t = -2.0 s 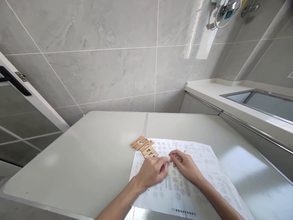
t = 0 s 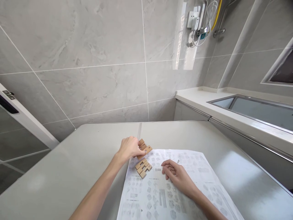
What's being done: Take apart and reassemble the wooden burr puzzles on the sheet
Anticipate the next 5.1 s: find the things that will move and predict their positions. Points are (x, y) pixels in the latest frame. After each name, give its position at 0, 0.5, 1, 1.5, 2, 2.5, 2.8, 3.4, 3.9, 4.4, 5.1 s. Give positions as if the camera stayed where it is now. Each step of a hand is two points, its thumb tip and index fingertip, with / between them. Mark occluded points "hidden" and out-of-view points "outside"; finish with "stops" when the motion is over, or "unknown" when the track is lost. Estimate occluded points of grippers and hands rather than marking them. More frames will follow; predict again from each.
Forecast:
flat-slat wooden burr puzzle: (144, 148) (181, 159) (179, 159) (183, 159) (178, 158) (178, 159) (176, 162) (172, 165) (173, 162) (173, 161) (172, 164)
left hand: (142, 152)/(136, 151) (177, 162)/(176, 164) (175, 173)/(172, 161) (172, 165)/(173, 172) (166, 160)/(165, 167) (160, 155)/(160, 162) (168, 162)/(167, 170) (170, 165)/(169, 172) (167, 160)/(165, 168) (165, 160)/(163, 170) (166, 163)/(163, 172)
right hand: (163, 166)/(162, 168) (177, 153)/(169, 151) (178, 152)/(173, 155) (184, 149)/(182, 151) (179, 150)/(181, 157) (176, 152)/(178, 161) (176, 152)/(171, 157) (176, 153)/(167, 163) (175, 154)/(170, 164) (176, 155)/(169, 154) (172, 168)/(167, 155)

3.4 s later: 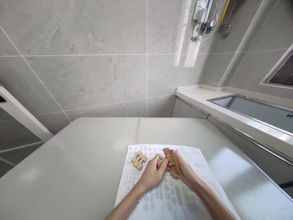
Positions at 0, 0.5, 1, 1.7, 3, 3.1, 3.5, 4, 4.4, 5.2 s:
flat-slat wooden burr puzzle: (171, 160) (172, 158) (172, 156) (171, 159) (169, 161) (168, 161) (163, 153) stops
left hand: (168, 160)/(167, 167) (166, 156)/(163, 164) (164, 155)/(161, 165) (165, 158)/(161, 167) (166, 160)/(164, 168) (165, 158)/(163, 167) (161, 154)/(161, 161) (166, 158)/(169, 158) stops
right hand: (175, 149)/(165, 159) (174, 149)/(169, 160) (175, 151)/(168, 150) (171, 164)/(165, 150) (168, 167)/(162, 156) (173, 157)/(165, 155) (179, 148)/(172, 153) (179, 148)/(177, 156) (178, 151)/(178, 159) (178, 151)/(175, 157)

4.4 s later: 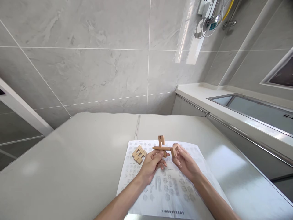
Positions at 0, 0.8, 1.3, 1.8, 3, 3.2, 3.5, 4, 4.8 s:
flat-slat wooden burr puzzle: (163, 148) (164, 149) (164, 150) (166, 154) (174, 149) (177, 143) (189, 142) stops
square-bar wooden burr puzzle: (139, 155) (139, 155) (139, 155) (139, 155) (139, 155) (139, 155) (139, 155) (140, 155) (149, 158)
left hand: (165, 152)/(167, 153) (165, 152)/(166, 153) (166, 153)/(168, 155) (172, 160)/(174, 165) (175, 163)/(177, 166) (176, 168)/(177, 169) (162, 167)/(165, 169) (146, 161)/(141, 146) (149, 165)/(150, 153)
right hand: (177, 146)/(176, 154) (177, 146)/(174, 152) (174, 148)/(172, 155) (170, 152)/(173, 159) (176, 148)/(177, 152) (182, 142)/(180, 145) (194, 140)/(194, 143) (198, 143)/(201, 144) (155, 169)/(153, 151)

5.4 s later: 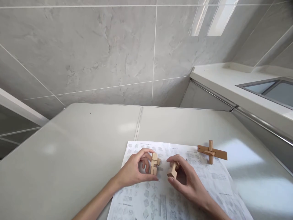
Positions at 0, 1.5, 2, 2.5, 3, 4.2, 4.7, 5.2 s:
square-bar wooden burr puzzle: (157, 165) (161, 173) (161, 173) (161, 175) (160, 175) (152, 160) stops
left hand: (161, 183)/(156, 155) (167, 194)/(163, 164) (166, 195)/(162, 163) (164, 179)/(166, 171) (161, 173)/(160, 173) (159, 176)/(152, 154) (159, 173)/(152, 152) (158, 170)/(151, 151)
right hand: (167, 175)/(168, 166) (164, 176)/(164, 177) (166, 176)/(170, 182) (167, 170)/(173, 187) (165, 176)/(171, 188) (165, 178)/(166, 176) (166, 175)/(164, 174) (169, 170)/(165, 164)

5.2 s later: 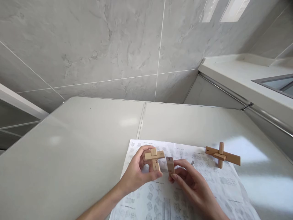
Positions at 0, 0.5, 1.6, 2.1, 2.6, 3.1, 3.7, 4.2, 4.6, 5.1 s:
square-bar wooden burr puzzle: (156, 160) (162, 171) (164, 172) (165, 175) (164, 176) (164, 177) (165, 178) (165, 180) stops
left hand: (163, 174)/(155, 151) (171, 198)/(163, 164) (172, 197)/(164, 165) (173, 198)/(166, 165) (161, 169)/(165, 167) (161, 169)/(165, 167) (175, 206)/(169, 167) (174, 211)/(169, 169) (176, 210)/(169, 170) (179, 215)/(171, 172)
right hand: (175, 173)/(170, 166) (172, 177)/(173, 169) (172, 177)/(173, 170) (177, 175)/(172, 165) (175, 178)/(172, 167) (175, 178)/(170, 168) (176, 177)/(170, 167) (176, 180)/(170, 167) (177, 180)/(171, 168) (175, 183)/(169, 169)

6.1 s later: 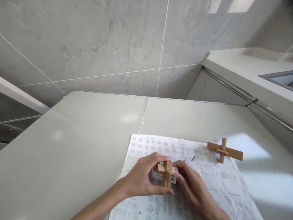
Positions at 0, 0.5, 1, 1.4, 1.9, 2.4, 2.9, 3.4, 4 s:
square-bar wooden burr puzzle: (168, 173) (170, 174) (170, 172) (188, 146) (201, 140) stops
left hand: (175, 197)/(173, 164) (170, 183)/(176, 166) (163, 170)/(177, 163) (164, 169)/(167, 150) (164, 170)/(169, 152) (164, 168)/(169, 157) (164, 169)/(170, 158) (165, 168)/(170, 158) (164, 168)/(169, 160)
right hand: (175, 172)/(171, 175) (175, 171)/(171, 176) (176, 168)/(172, 173) (191, 154)/(188, 152) (194, 154)/(190, 152) (188, 155)/(187, 160) (188, 154)/(188, 162) (187, 154)/(187, 160) (202, 150)/(205, 160)

